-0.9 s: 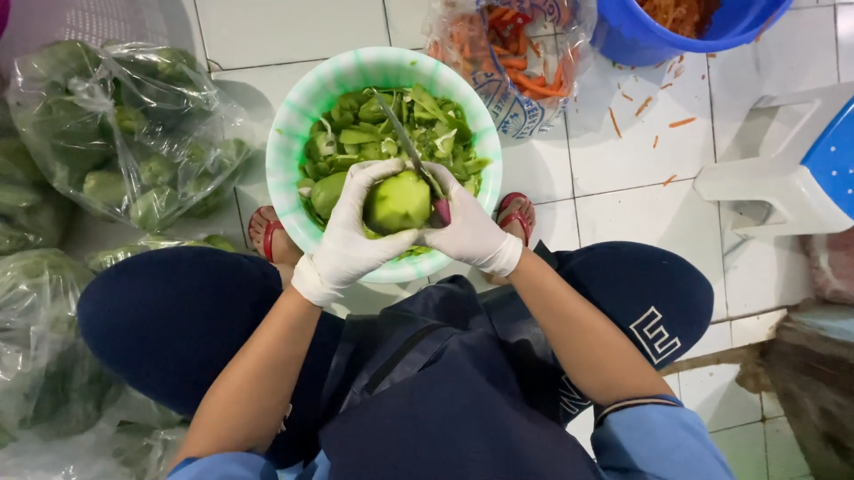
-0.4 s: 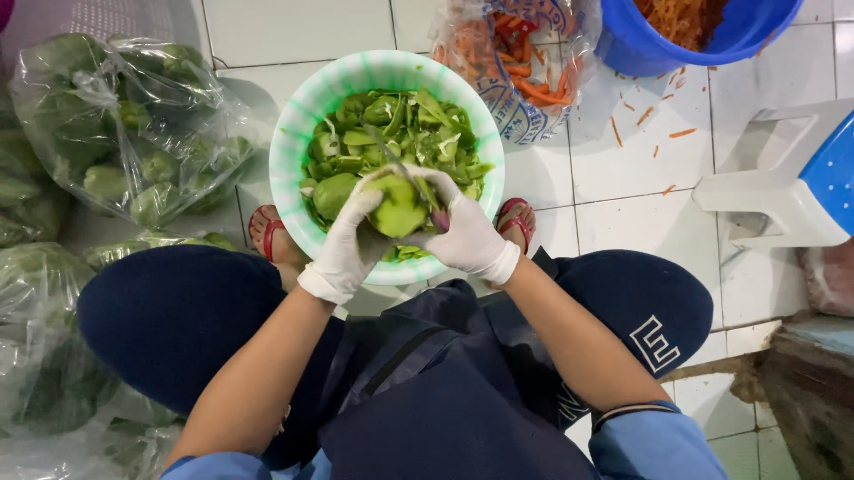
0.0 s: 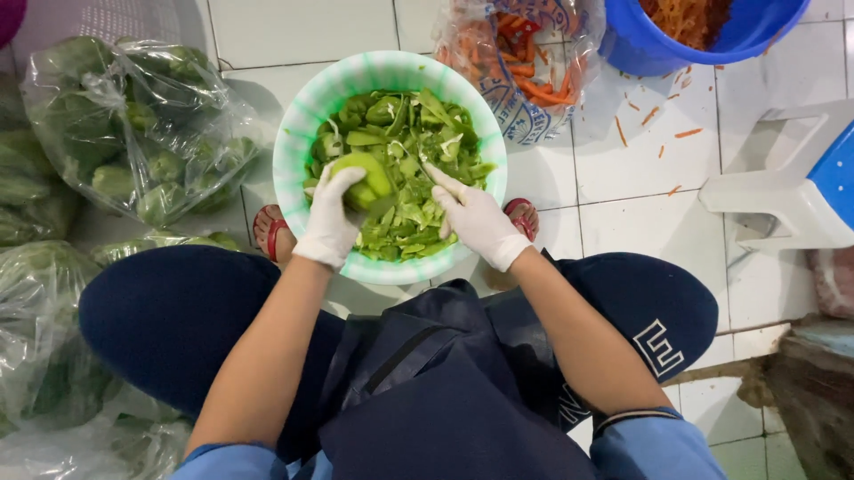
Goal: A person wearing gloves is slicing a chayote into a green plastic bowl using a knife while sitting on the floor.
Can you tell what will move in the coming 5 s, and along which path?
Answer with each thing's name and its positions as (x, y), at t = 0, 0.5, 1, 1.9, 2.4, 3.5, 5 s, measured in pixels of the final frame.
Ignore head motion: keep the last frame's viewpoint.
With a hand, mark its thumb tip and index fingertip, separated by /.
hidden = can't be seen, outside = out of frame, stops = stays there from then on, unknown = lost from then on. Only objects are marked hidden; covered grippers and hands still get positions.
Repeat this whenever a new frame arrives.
knife with pink handle: (432, 177) (428, 184) (413, 193) (411, 196) (406, 186) hidden (388, 195)
peeled bright green chayote: (362, 179) (390, 172) (397, 181) (402, 183) (403, 182) (385, 174) (387, 167)
peeled pale green chayote: (340, 193) (340, 193) (340, 193) (340, 193) (340, 193) (340, 193) (345, 149)
left hand: (363, 170)/(351, 158) (410, 165)/(381, 159) (385, 170)/(373, 175) (392, 176)/(379, 178) (391, 173)/(381, 178) (388, 172)/(371, 176) (330, 113)/(346, 116)
right hand: (437, 190)/(424, 172) (428, 205)/(433, 194) (415, 212)/(425, 209) (412, 214)/(428, 213) (406, 201)/(427, 192) (396, 203)/(408, 190) (430, 245)/(406, 207)

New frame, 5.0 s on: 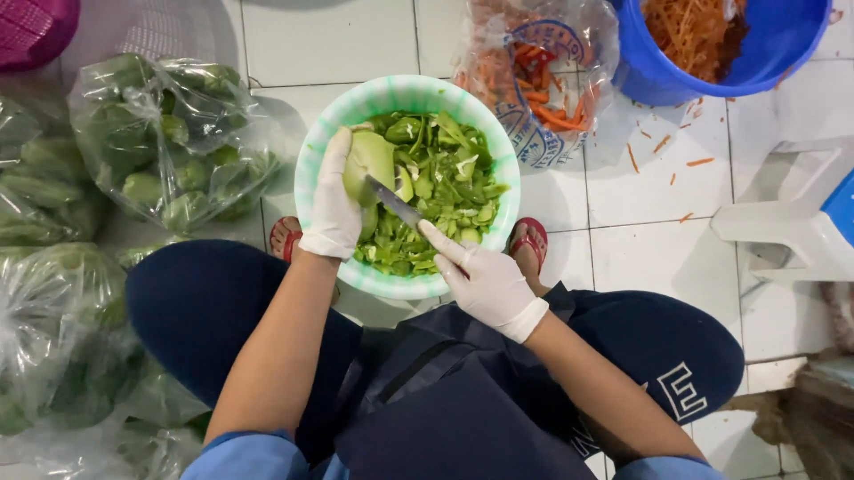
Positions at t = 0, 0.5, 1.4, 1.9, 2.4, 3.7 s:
knife with pink handle: (404, 211) (410, 221) (398, 219) (406, 222) stops
peeled pale green chayote: (367, 165) (378, 187) (378, 185) (391, 187) (389, 200) (393, 198)
left hand: (355, 131)/(368, 135) (367, 150)/(383, 155) (359, 148)/(371, 160) (378, 157)/(384, 169) (378, 169)/(381, 181) (394, 154)/(358, 187)
right hand: (443, 261)/(422, 223) (444, 263)/(421, 229) (421, 261)/(403, 226) (421, 259)/(402, 221) (417, 270)/(401, 233) (418, 268)/(408, 229)

